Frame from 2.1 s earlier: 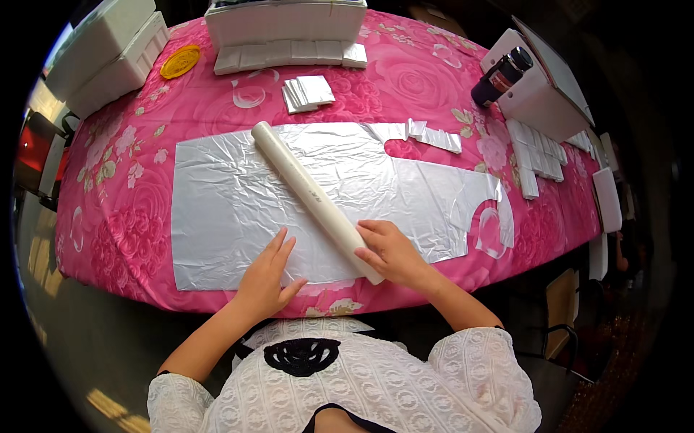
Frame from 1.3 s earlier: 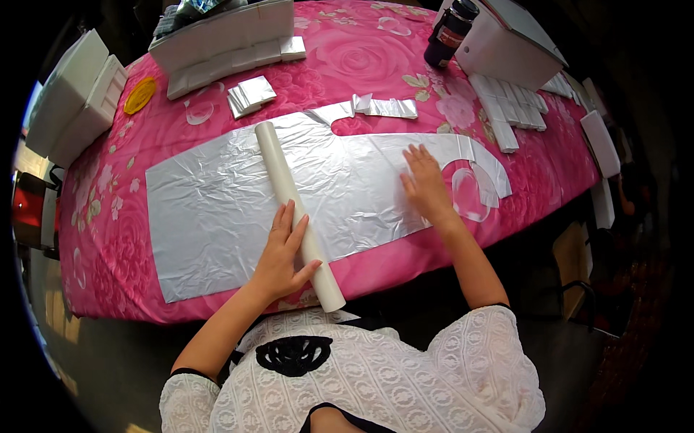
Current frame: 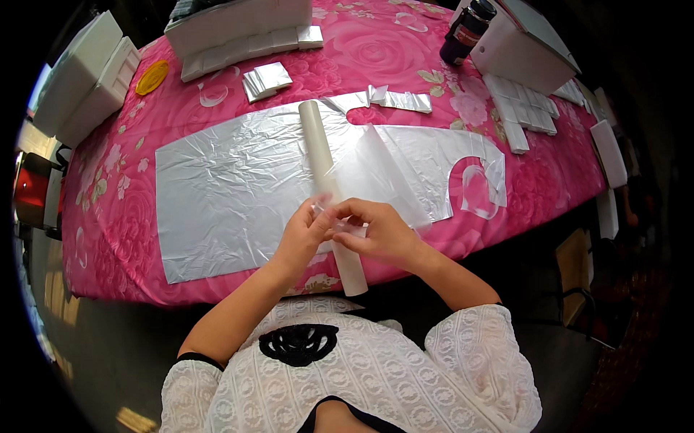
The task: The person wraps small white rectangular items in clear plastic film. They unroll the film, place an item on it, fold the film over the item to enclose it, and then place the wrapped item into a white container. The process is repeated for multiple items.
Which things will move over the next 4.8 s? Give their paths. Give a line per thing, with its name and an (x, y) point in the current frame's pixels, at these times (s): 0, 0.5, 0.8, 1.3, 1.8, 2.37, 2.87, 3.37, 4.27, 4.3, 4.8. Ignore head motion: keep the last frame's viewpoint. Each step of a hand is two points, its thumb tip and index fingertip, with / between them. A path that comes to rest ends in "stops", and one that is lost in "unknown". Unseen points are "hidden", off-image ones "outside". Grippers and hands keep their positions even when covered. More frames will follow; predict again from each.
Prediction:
white plastic pipe: (330, 195) (343, 190) (342, 193) (348, 193) (347, 193) (347, 193) (347, 193) (352, 196) (254, 220) (255, 219) (282, 219)
thin translucent plastic bag: (352, 179) (282, 193) (269, 195) (271, 191) (272, 188) (271, 186) (263, 185) (258, 190) (237, 196) (238, 196) (266, 187)
left hand: (332, 211)/(332, 199) (206, 220)/(209, 218) (156, 213)/(156, 199) (334, 208)/(327, 171) (334, 211)/(326, 173) (338, 209)/(328, 174) (340, 207)/(332, 171) (341, 206)/(337, 171) (276, 260)/(272, 222) (280, 261)/(276, 222) (320, 264)/(309, 232)
right hand: (336, 238)/(333, 218) (354, 287)/(377, 267) (358, 285)/(380, 277) (365, 289)/(382, 283) (324, 123)/(331, 124) (463, 55)/(449, 49) (171, 250)/(164, 206) (342, 187)/(332, 163) (264, 152)/(262, 137) (262, 147)/(262, 132) (310, 93)/(317, 76)

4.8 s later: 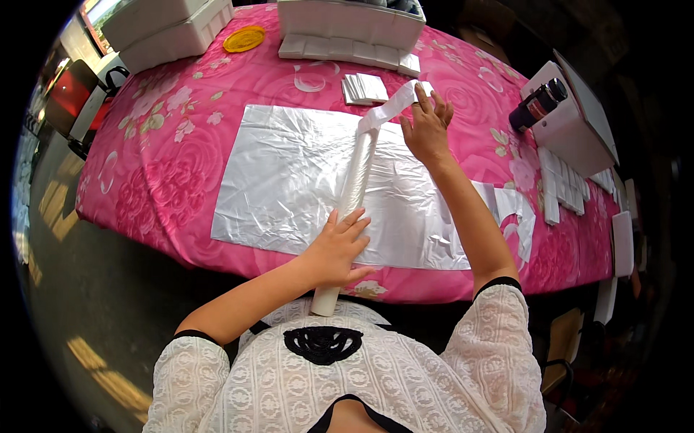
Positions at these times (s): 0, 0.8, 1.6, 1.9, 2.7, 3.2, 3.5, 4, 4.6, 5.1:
white plastic pipe: (346, 220) (343, 210) (261, 191) (258, 185) (296, 176) (321, 187) (320, 182) (322, 193) (298, 256) (300, 262)
thin translucent plastic bag: (342, 186) (344, 189) (267, 180) (261, 156) (311, 150) (335, 157) (334, 158) (328, 168) (315, 235) (320, 238)
left hand: (369, 271)/(365, 240) (341, 266)/(349, 231) (257, 269)/(228, 235) (262, 279)/(265, 249) (307, 271)/(305, 249) (273, 266)/(319, 271) (261, 254)/(323, 270) (283, 244)/(329, 271) (281, 295)/(279, 298) (284, 302)/(283, 299)
right hand: (402, 116)/(411, 103) (556, 180)/(551, 181) (239, 197)/(231, 172) (244, 164)/(267, 144) (314, 215)/(307, 187) (330, 229)/(305, 203) (327, 229)/(303, 210) (308, 239)/(302, 229) (370, 164)/(367, 169) (364, 177)/(366, 181)

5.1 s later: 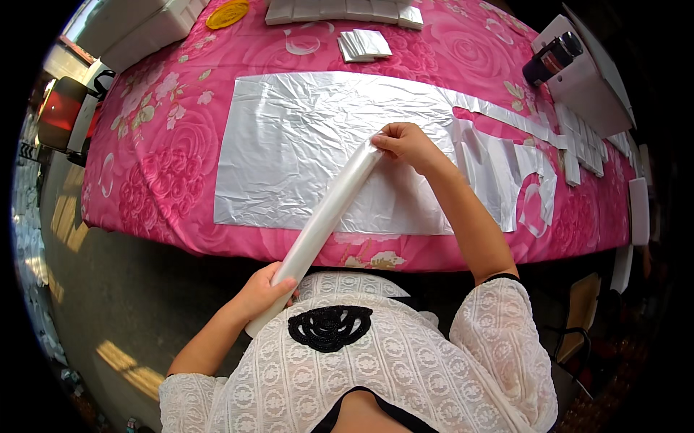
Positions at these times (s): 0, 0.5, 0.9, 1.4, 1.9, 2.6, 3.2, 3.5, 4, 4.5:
white plastic pipe: (312, 236) (299, 268) (350, 203) (350, 195) (453, 123) (361, 127) (365, 107) stops
thin translucent plastic bag: (331, 209) (422, 157) (362, 172) (366, 161) (365, 172) (361, 185) (361, 179) (362, 196) (360, 152) (360, 155)
left hand: (297, 281)/(297, 276) (254, 310)/(264, 294) (329, 215)/(335, 181) (356, 277)/(365, 227) (363, 278)/(375, 228) (358, 262)/(378, 238) (347, 263)/(367, 243) (346, 230)/(358, 200) (363, 223)/(363, 178) (353, 213)/(359, 187)
right hand: (373, 139)/(376, 143) (478, 105)/(477, 109) (392, 101)/(393, 105) (388, 118)/(390, 101) (466, 153)/(473, 138) (380, 134)/(372, 114) (377, 233)/(354, 213) (380, 213)/(365, 199) (370, 174)/(377, 180) (377, 189)/(366, 164)

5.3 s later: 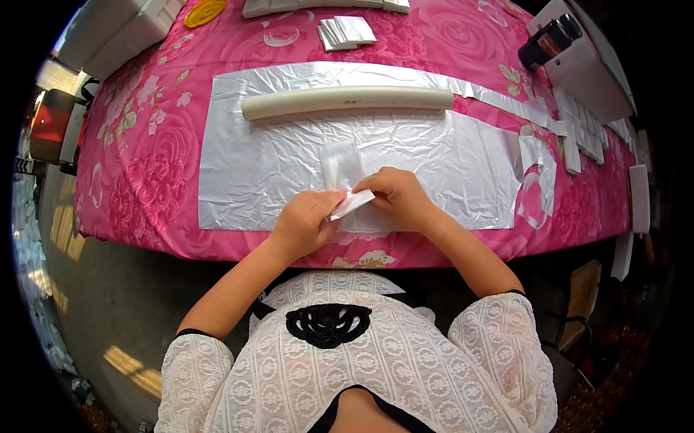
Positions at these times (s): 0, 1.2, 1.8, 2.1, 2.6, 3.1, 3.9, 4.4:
thin translucent plastic bag: (346, 184) (346, 179) (344, 187) (344, 188) (344, 186) (344, 201) (356, 175) (368, 183)
left hand: (338, 217)/(343, 194) (314, 186)/(299, 132) (333, 189)/(346, 149) (333, 189)/(345, 145) (331, 190)/(340, 140) (329, 238)/(315, 199) (336, 264)/(357, 242) (355, 225)/(359, 177)
right hand: (366, 196)/(362, 190) (369, 191)/(362, 184) (343, 267)/(323, 227) (343, 271)/(324, 229) (351, 269)/(335, 230) (353, 179)/(360, 170) (393, 95)/(401, 89) (368, 167)/(352, 142)

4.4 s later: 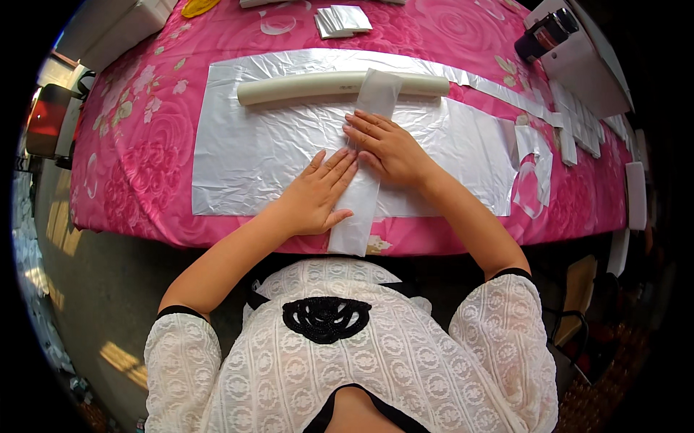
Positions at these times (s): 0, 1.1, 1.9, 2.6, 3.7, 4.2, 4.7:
thin translucent plastic bag: (363, 168) (362, 184) (364, 162) (364, 153) (369, 202) (362, 172) (370, 172)
left hand: (350, 211)/(354, 163) (348, 262)/(373, 244) (341, 191)/(342, 170) (381, 223)/(363, 166) (346, 240)/(360, 220) (347, 180)/(332, 149) (387, 215)/(368, 150)
right hand: (363, 152)/(347, 128) (376, 225)/(355, 208) (376, 181)/(380, 193) (373, 180)/(382, 191) (386, 216)/(373, 208) (376, 174)/(383, 186) (377, 180)/(388, 188)

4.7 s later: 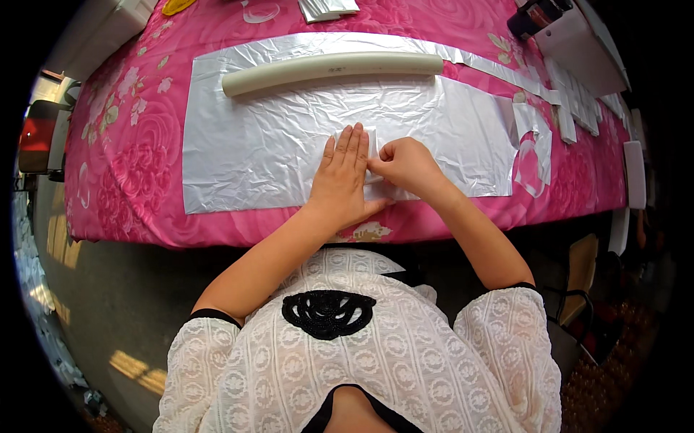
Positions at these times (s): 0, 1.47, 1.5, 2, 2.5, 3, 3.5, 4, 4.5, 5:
thin translucent plastic bag: (365, 157) (344, 24) (351, 14) (338, 15) hidden hidden hidden hidden hidden (332, 146)
stack of folded white plastic bags: (327, 9) (327, 9) (327, 9) (328, 18) (350, 60) (330, 115) (332, 128) (329, 124) (326, 123) (323, 114)
left hand: (385, 201)/(362, 134) (270, 94)/(271, 82) (274, 80)/(274, 71) (325, 9)/(310, 19) (351, 76)/(339, 42) (355, 143)/(304, 81) (342, 143)/(312, 93) (330, 139)/(318, 83) (321, 131)/(325, 85) (321, 127)/(315, 91)
right hand: (373, 165)/(385, 173) (357, 33)/(356, 32) (362, 21)/(360, 21) (342, 22)/(359, 20) (327, 69)/(326, 37) (322, 136)/(322, 94) (330, 138)/(322, 97) (328, 139)/(319, 102) (326, 138)/(319, 107) (329, 135)/(324, 97)

